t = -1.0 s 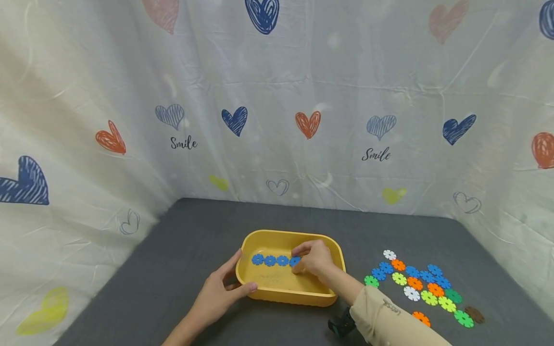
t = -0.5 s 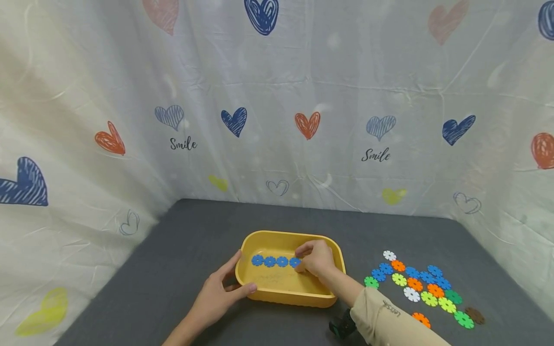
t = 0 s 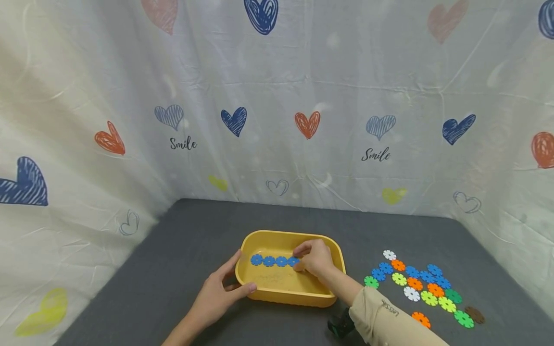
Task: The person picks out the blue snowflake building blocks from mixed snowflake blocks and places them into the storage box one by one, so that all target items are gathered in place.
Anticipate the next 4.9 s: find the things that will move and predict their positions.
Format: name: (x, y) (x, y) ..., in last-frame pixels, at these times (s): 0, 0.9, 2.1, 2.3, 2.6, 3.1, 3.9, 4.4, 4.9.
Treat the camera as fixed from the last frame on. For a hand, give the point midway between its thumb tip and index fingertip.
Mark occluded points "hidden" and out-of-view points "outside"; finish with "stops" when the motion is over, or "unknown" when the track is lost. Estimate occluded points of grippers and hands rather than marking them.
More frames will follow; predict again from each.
right hand: (292, 263) (292, 262) (305, 252) (314, 247) (325, 240) (348, 240) (374, 265) (376, 269) (375, 272)

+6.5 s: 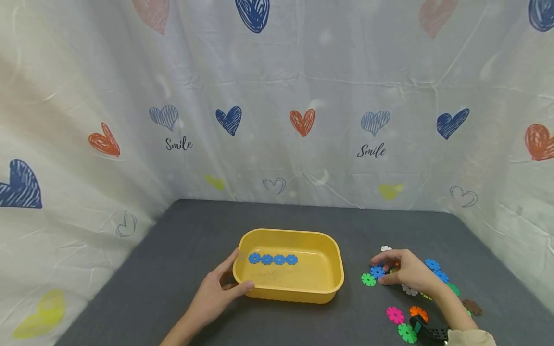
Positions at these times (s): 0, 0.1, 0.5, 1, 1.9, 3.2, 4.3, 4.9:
blue snowflake block: (377, 272) (377, 272) (378, 273) (379, 274) (380, 275) (377, 261) (359, 255) (351, 254)
right hand: (372, 273) (372, 272) (373, 272) (373, 273) (375, 276) (373, 261) (355, 257) (346, 255)

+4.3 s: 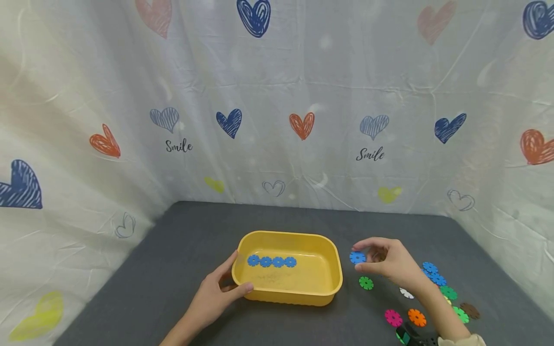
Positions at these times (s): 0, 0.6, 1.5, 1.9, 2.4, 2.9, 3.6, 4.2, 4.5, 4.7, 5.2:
blue snowflake block: (358, 258) (350, 256) (311, 262) (305, 257) (301, 260) stops
right hand: (354, 259) (345, 258) (306, 265) (299, 258) stops

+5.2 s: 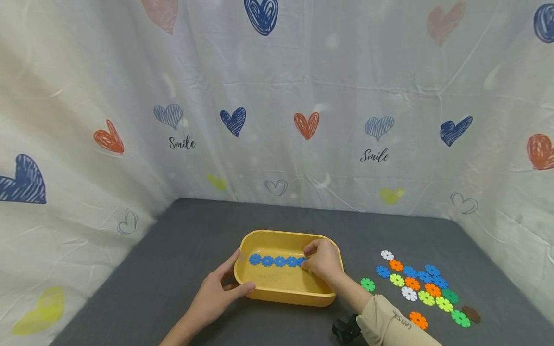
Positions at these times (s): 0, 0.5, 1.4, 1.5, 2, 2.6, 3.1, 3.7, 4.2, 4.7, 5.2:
right hand: (301, 261) (301, 261) (303, 256) (306, 256) (340, 252) (376, 259) (374, 266) (380, 269) (380, 272) stops

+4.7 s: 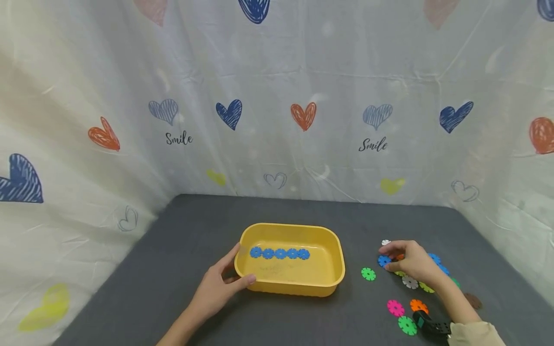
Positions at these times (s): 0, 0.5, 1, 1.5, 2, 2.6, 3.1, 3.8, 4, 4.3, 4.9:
blue snowflake block: (384, 261) (384, 262) (384, 263) (383, 265) (383, 264) (382, 261) (381, 257) (378, 254) (376, 253) (373, 251) (358, 246)
right hand: (380, 263) (379, 264) (378, 266) (379, 266) (379, 266) (378, 264) (376, 260) (372, 256) (370, 255) (367, 253) (354, 249)

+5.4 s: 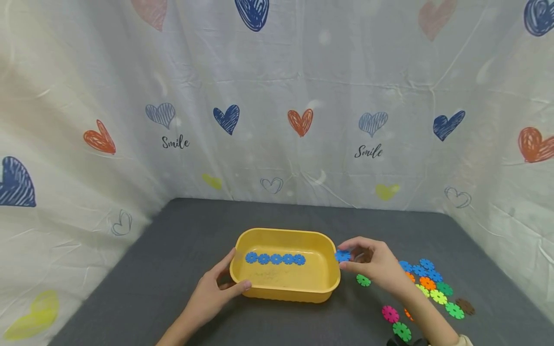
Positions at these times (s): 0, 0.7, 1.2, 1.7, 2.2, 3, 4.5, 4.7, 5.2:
blue snowflake block: (344, 256) (319, 266) (282, 260) (258, 264) (254, 266) (248, 269) stops
right hand: (338, 258) (314, 268) (278, 263) (252, 266) (249, 269) (249, 268) (252, 264) (253, 263) (267, 262)

